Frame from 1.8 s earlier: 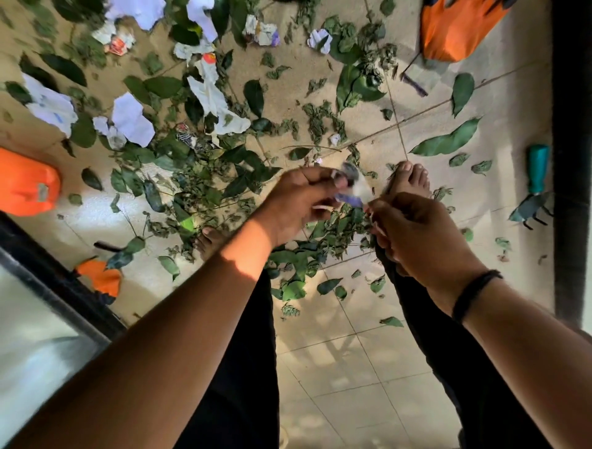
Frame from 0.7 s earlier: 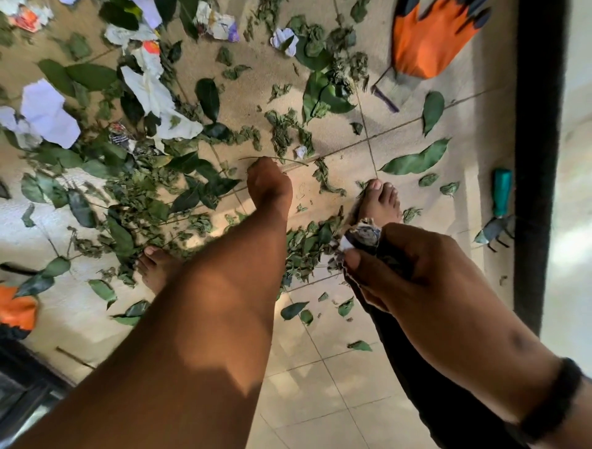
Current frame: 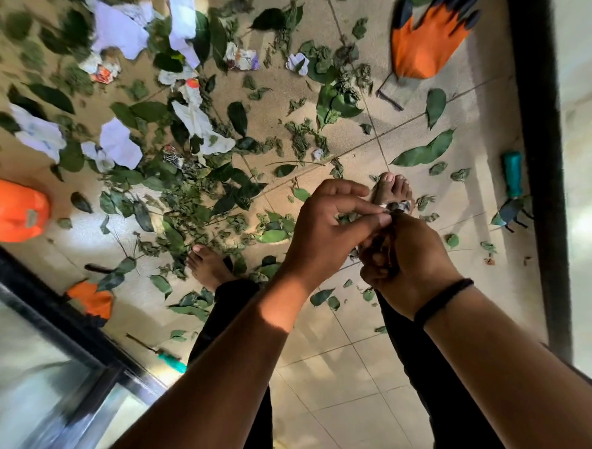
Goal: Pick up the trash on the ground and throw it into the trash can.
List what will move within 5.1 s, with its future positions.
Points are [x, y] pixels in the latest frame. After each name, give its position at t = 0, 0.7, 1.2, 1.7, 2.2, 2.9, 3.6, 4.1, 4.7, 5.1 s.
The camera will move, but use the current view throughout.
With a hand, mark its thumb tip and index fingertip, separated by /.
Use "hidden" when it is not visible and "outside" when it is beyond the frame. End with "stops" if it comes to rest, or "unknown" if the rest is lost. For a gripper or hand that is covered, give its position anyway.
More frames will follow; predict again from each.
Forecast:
bunch of crumpled candy wrappers: [396, 209] [387, 216] [392, 216] hidden hidden hidden hidden outside outside outside
small white paper scrap: [318, 154] [319, 155] [310, 180] [280, 264] hidden hidden hidden hidden hidden hidden
left hand: [382, 220]/[380, 214] [321, 170]/[316, 161] [313, 172]/[307, 174] [231, 215]/[234, 211] unknown
right hand: [387, 214]/[376, 224] [393, 208]/[381, 226] [391, 212]/[379, 226] [260, 386]/outside unknown

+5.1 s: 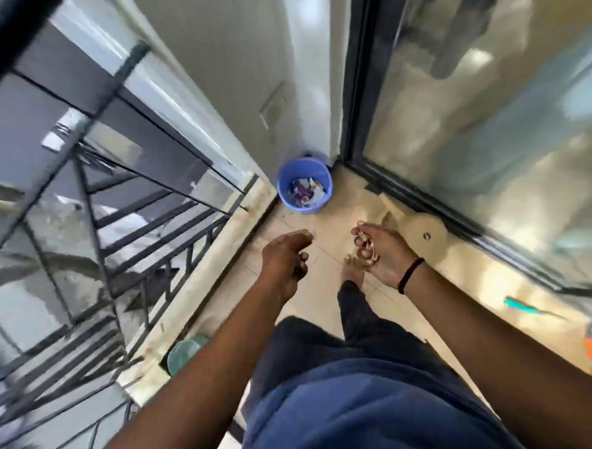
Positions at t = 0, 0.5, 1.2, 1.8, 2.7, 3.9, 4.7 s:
bunch of crumpled candy wrappers: [364, 244] [340, 211] [304, 177] hidden hidden hidden hidden
left hand: [312, 237]/[313, 235] [297, 191]/[298, 191] [288, 196]/[291, 205] [400, 277]/[399, 289] outside outside outside
right hand: [358, 224]/[356, 230] [333, 202]/[333, 202] [338, 172]/[329, 178] [425, 310]/[417, 306] outside outside outside

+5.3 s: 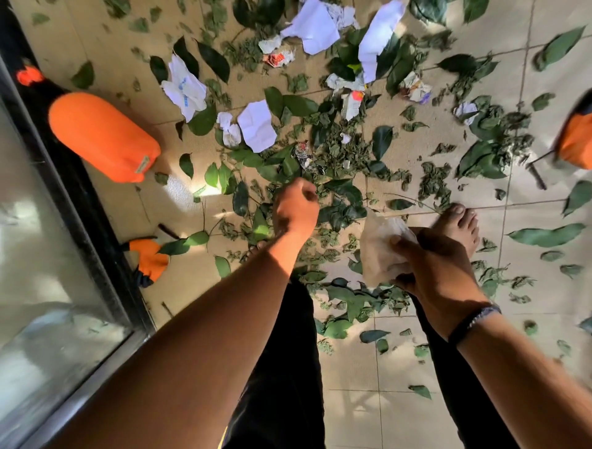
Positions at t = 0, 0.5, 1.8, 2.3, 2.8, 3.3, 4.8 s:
long white tissue: [385, 250] [383, 254] [426, 270] [427, 264] [429, 275] [459, 258] [459, 240]
dark striped wrapper: [302, 154] hidden [403, 220] [395, 226] [404, 220] [394, 222] [403, 220]
left hand: [309, 196]/[313, 188] [294, 163]/[283, 160] [384, 216]/[380, 216] [320, 170]/[314, 166] [332, 172]/[332, 178] [347, 146]/[331, 140] [338, 126]/[345, 134]
right hand: [393, 237]/[393, 234] [394, 241]/[390, 244] [411, 224]/[410, 245] [405, 232]/[407, 255] [414, 228]/[411, 245] [426, 220]/[428, 246] [427, 213]/[429, 237]

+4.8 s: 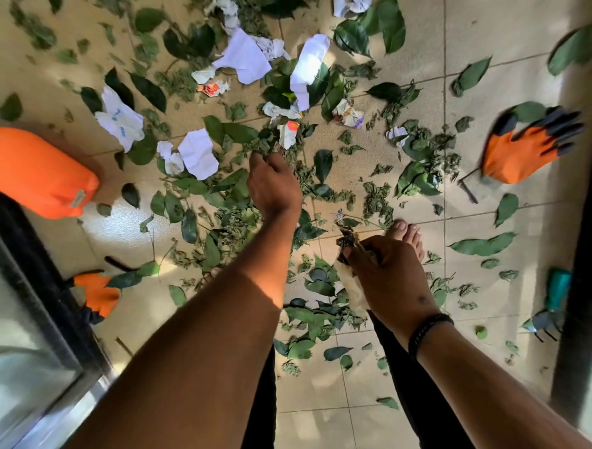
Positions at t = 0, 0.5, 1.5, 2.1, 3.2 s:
long white tissue: [352, 282] outside hidden hidden outside
dark striped wrapper: [347, 241] hidden hidden hidden outside

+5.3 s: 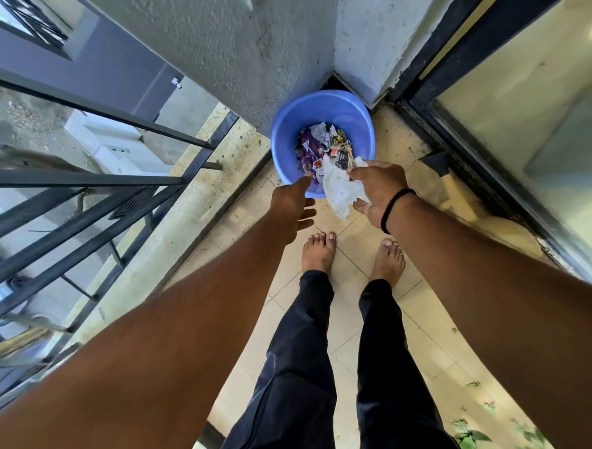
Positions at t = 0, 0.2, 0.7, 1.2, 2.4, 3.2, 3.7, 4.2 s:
long white tissue: [342, 187] [333, 180] [328, 149] hidden hidden hidden hidden hidden
left hand: [314, 174]/[315, 191] [321, 179]/[318, 186] [328, 186]/[332, 201] unknown
right hand: [343, 171]/[349, 162] [334, 158]/[337, 155] [426, 187]/[430, 175] unknown

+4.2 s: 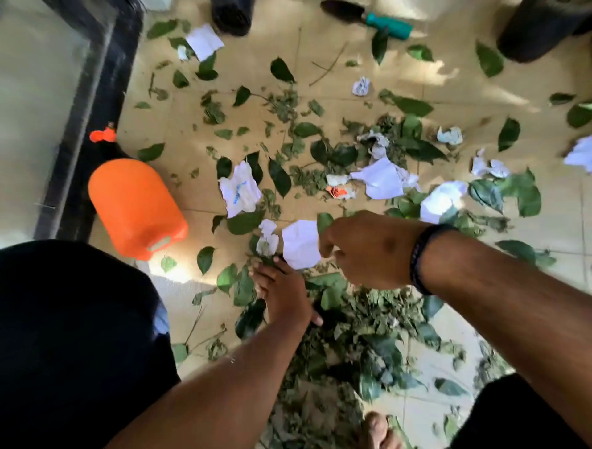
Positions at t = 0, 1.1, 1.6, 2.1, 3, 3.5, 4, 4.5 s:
flat white paper piece: [302, 243] [308, 242] [321, 209] [343, 207] [352, 147] [364, 174] [370, 152] [400, 126]
crumpled white paper piece: [267, 243] [267, 243] [267, 243] [267, 243] [293, 202] [353, 191] [377, 187] [406, 167]
left hand: [324, 322]/[271, 257] [291, 258]/[300, 236] [316, 210]/[310, 218] [253, 231]/[243, 224] [302, 193]/[282, 196] [363, 179]/[335, 167] [325, 173]/[324, 172] [326, 212]/[343, 206]
right hand: [340, 252]/[332, 250] [346, 219]/[330, 221] [316, 225]/[322, 181] [347, 216]/[338, 195] [372, 158]/[380, 146] [351, 145]/[338, 165] [372, 178]/[380, 157] [404, 142]/[420, 115]

